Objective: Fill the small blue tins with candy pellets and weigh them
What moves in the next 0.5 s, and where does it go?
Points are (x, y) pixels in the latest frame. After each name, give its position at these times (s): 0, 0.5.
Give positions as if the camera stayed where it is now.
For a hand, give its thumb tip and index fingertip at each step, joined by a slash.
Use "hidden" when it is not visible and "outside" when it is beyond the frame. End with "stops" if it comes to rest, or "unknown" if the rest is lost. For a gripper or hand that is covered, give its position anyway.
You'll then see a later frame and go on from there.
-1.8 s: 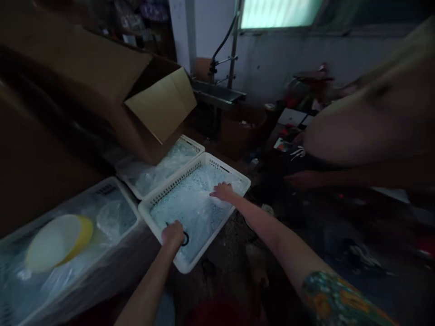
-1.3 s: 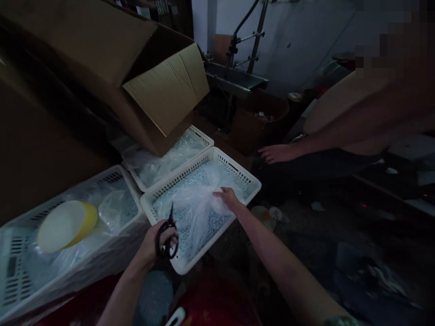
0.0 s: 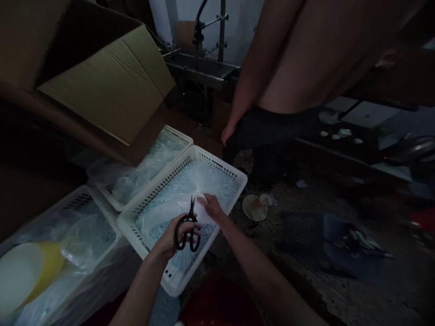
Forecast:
black scissors: (188, 228) (197, 219)
left hand: (196, 222)/(196, 216) (202, 212)/(203, 209)

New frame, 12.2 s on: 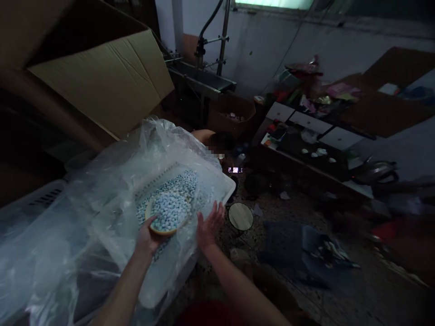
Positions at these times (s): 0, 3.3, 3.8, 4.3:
yellow bowl with white inside: (167, 215) (168, 196) (172, 213) (172, 208)
left hand: (162, 215)/(164, 210) (167, 196)/(167, 189) (176, 219)/(171, 205) (161, 214)/(166, 210)

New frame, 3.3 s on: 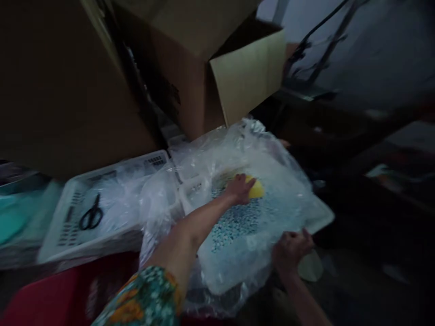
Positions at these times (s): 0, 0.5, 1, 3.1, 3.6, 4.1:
yellow bowl with white inside: (252, 187) (245, 207) (245, 202) (141, 300) hidden hidden
left hand: (251, 187)/(253, 181) (249, 214)/(243, 198) (234, 202)/(236, 201) (150, 298)/(136, 302) unknown

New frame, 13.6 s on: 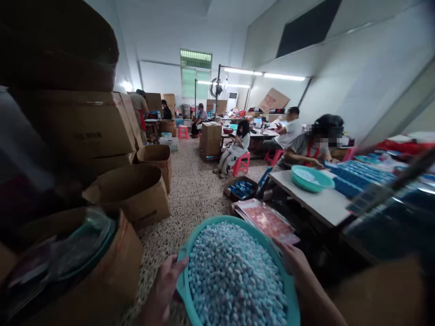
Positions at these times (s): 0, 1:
round teal plastic basket: (237, 276) (193, 133)
right hand: (272, 236)/(269, 242) (201, 125)/(202, 129)

